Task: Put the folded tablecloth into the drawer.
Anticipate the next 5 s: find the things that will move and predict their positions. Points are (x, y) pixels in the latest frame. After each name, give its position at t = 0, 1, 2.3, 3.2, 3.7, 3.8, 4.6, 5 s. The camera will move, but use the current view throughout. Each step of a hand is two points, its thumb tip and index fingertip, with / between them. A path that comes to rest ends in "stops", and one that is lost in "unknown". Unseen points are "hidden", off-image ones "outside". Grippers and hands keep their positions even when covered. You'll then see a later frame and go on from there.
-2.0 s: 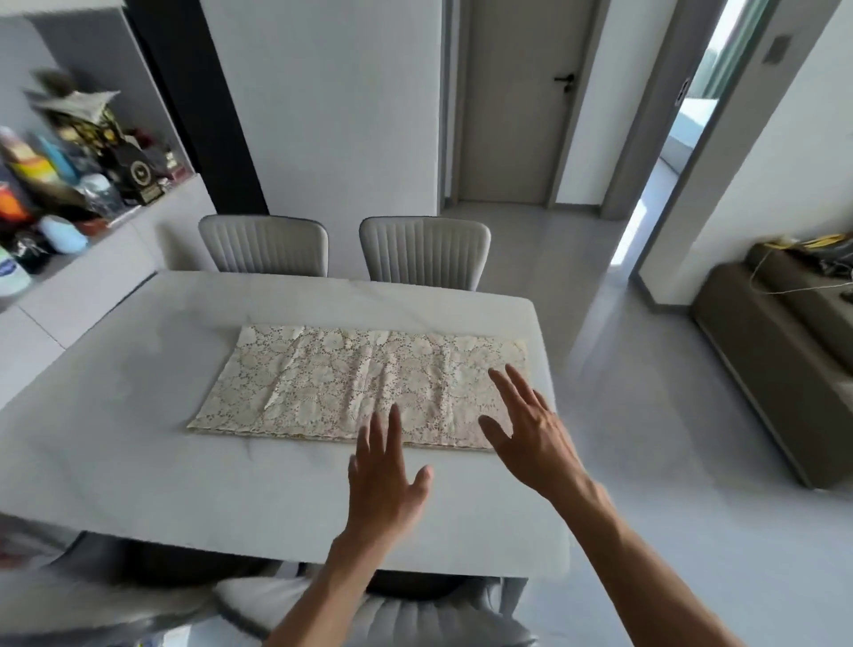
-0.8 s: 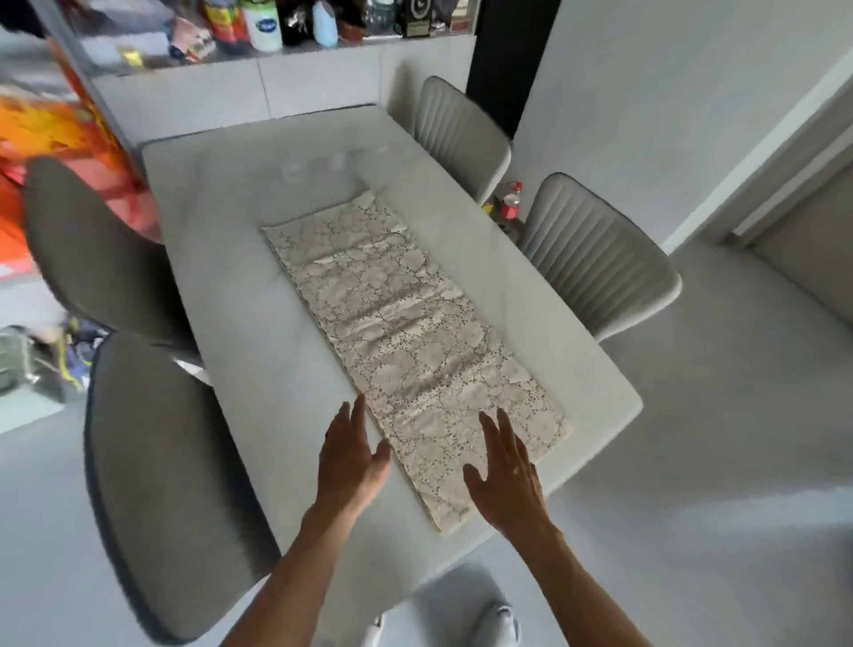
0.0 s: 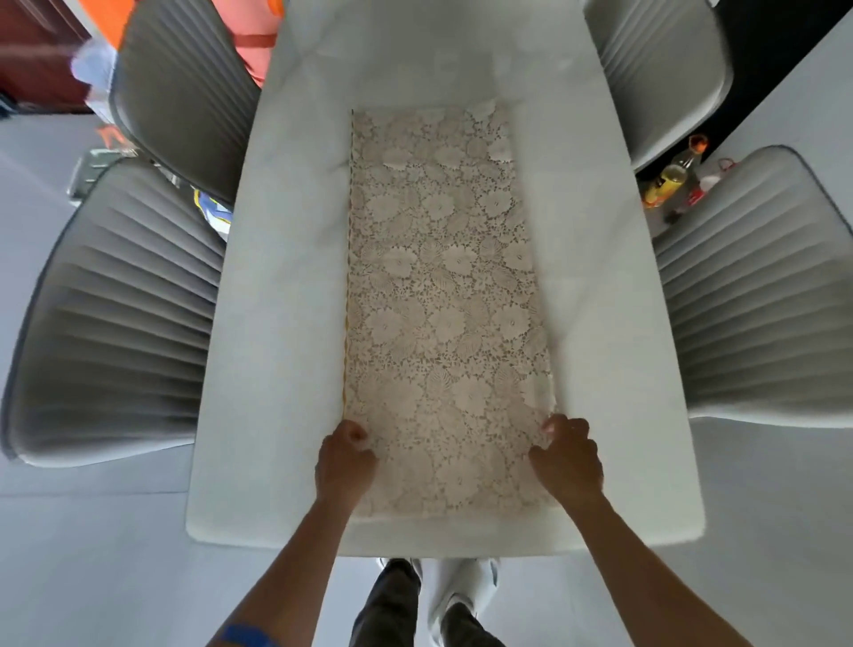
cream lace tablecloth: (443, 313) (440, 283) (438, 280) (448, 328) (451, 338) (450, 336) (455, 347) (457, 351)
left hand: (362, 454)/(370, 436) (346, 333)/(339, 338) (342, 393)/(342, 390) (371, 422)/(378, 411) (370, 323)/(361, 308) (362, 339)/(347, 325) (356, 397)/(352, 413) (359, 406)/(353, 420)
right hand: (537, 453)/(544, 433) (521, 321)/(528, 321) (540, 379)/(550, 381) (541, 430)/(548, 437) (524, 320)/(529, 311) (525, 336)/(529, 332) (549, 404)/(569, 423) (555, 416)/(569, 429)

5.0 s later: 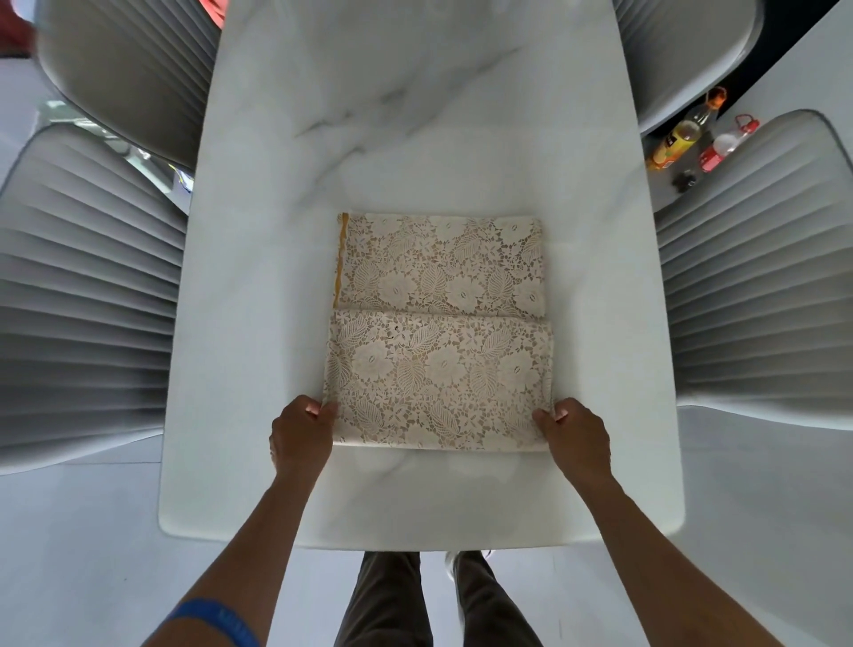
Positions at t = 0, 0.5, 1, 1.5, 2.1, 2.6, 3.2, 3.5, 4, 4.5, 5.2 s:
cream lace tablecloth: (441, 334) (441, 333) (442, 360) (445, 306) (435, 298) (532, 166) (478, 317) (478, 316) (469, 329) (470, 332) (471, 298)
left hand: (332, 401)/(326, 415) (355, 463)/(367, 417) (336, 446)/(346, 437) (362, 270)/(365, 235) (426, 329)/(428, 291) (539, 69)/(520, 23) (408, 442)/(418, 430) (421, 399)/(411, 390) (414, 403)/(403, 394) (410, 383)/(441, 339) (434, 366)/(434, 357)
right hand: (538, 410)/(552, 425) (524, 458)/(517, 414) (561, 443)/(567, 455) (540, 273)/(562, 256) (524, 314)/(528, 290) (617, 184)/(591, 153) (535, 462)/(513, 437) (507, 384)/(528, 337) (514, 379)/(516, 367) (539, 373)/(507, 332) (524, 364)/(517, 361)

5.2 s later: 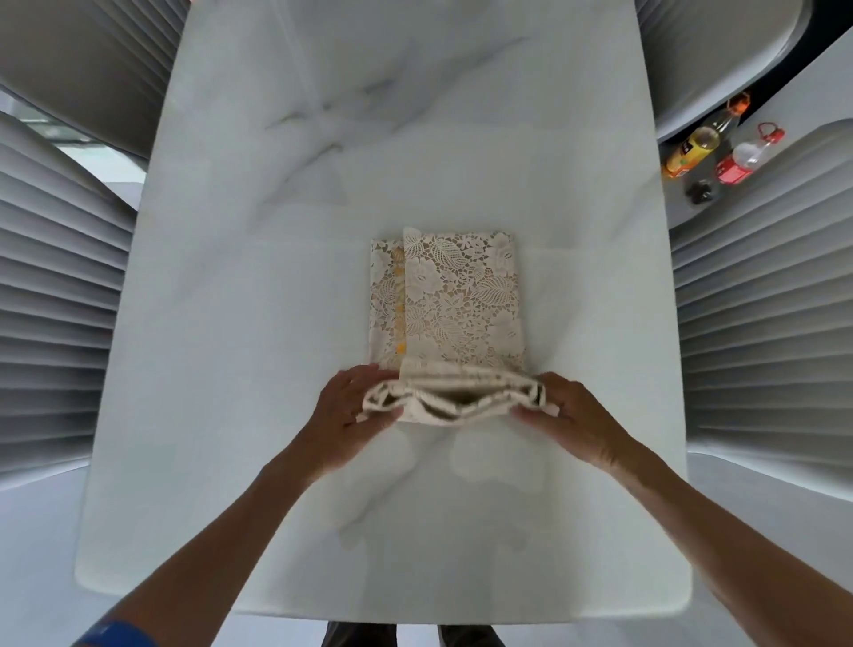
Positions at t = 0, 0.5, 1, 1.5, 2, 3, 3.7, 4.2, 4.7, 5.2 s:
cream lace tablecloth: (450, 327) (444, 319) (451, 319) (448, 321) (443, 322) (449, 327) (440, 333) (430, 328) (444, 327) (442, 355)
left hand: (401, 408)/(405, 393) (371, 347)/(363, 388) (435, 293)/(414, 279) (433, 331)/(440, 304) (397, 353)/(423, 312) (391, 335)/(391, 332) (377, 330)/(366, 358) (382, 308)/(366, 297) (432, 329)/(420, 285) (410, 356)/(352, 316)
right hand: (509, 410)/(501, 402) (509, 347)/(524, 377) (519, 350)/(528, 375) (518, 335)/(525, 365) (503, 395)/(473, 350) (505, 295)/(519, 296) (429, 296)/(428, 306) (442, 279)/(458, 286) (453, 326)/(476, 283) (443, 340)/(472, 307)

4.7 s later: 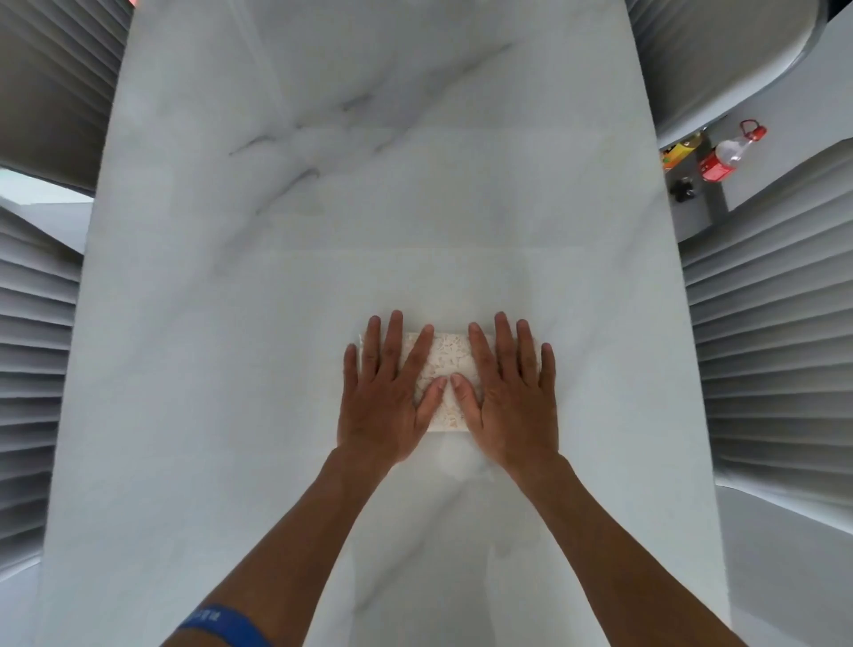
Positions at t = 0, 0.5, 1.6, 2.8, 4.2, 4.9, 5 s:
cream lace tablecloth: (449, 378) (450, 412) outside hidden hidden outside outside
left hand: (436, 381)/(418, 330) (413, 417)/(345, 374) unknown
right hand: (459, 376)/(481, 326) (451, 400)/(478, 351) unknown

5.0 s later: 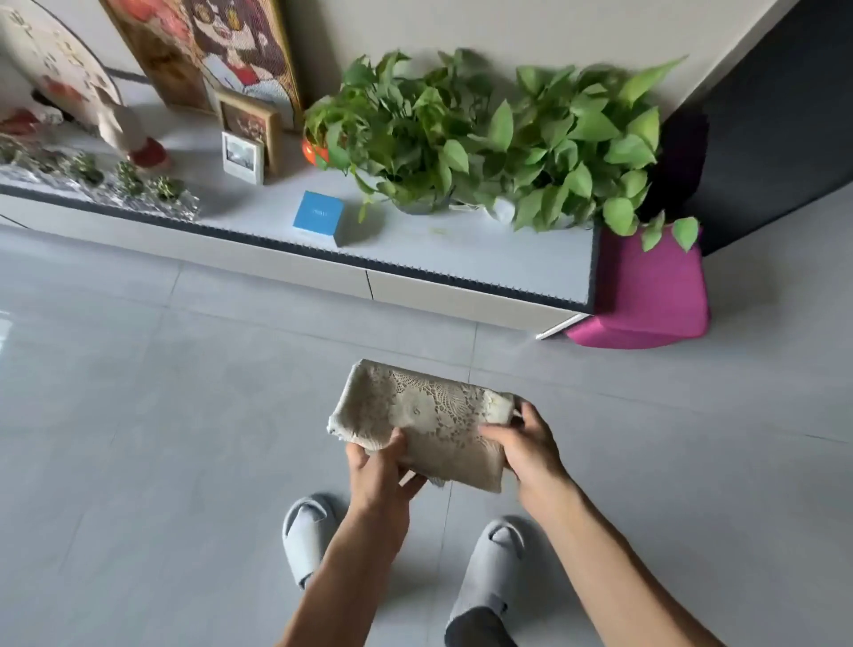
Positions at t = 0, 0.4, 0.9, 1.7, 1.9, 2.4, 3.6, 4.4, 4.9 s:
cream lace tablecloth: (426, 422) (408, 379) (398, 372) (456, 326) (460, 325) (460, 331) (462, 333) (453, 341) (450, 353)
grey cabinet drawer: (467, 303) (467, 303) (471, 302) (459, 362) (457, 370) stops
left hand: (400, 434)/(385, 423) (398, 387)/(389, 378) (383, 380)/(381, 365) (439, 330)/(432, 309) (451, 337)/(442, 314) (411, 319)/(385, 301) (432, 326)/(426, 290) (408, 336)/(439, 312) (441, 342)/(439, 337)
right hand: (478, 424)/(495, 394) (483, 343)/(478, 337) (470, 326)/(467, 313) (511, 353)/(509, 365) (518, 323)/(490, 333) (492, 332)/(495, 314) (498, 340)/(512, 312) (473, 354)/(462, 320) (451, 366)/(447, 336)

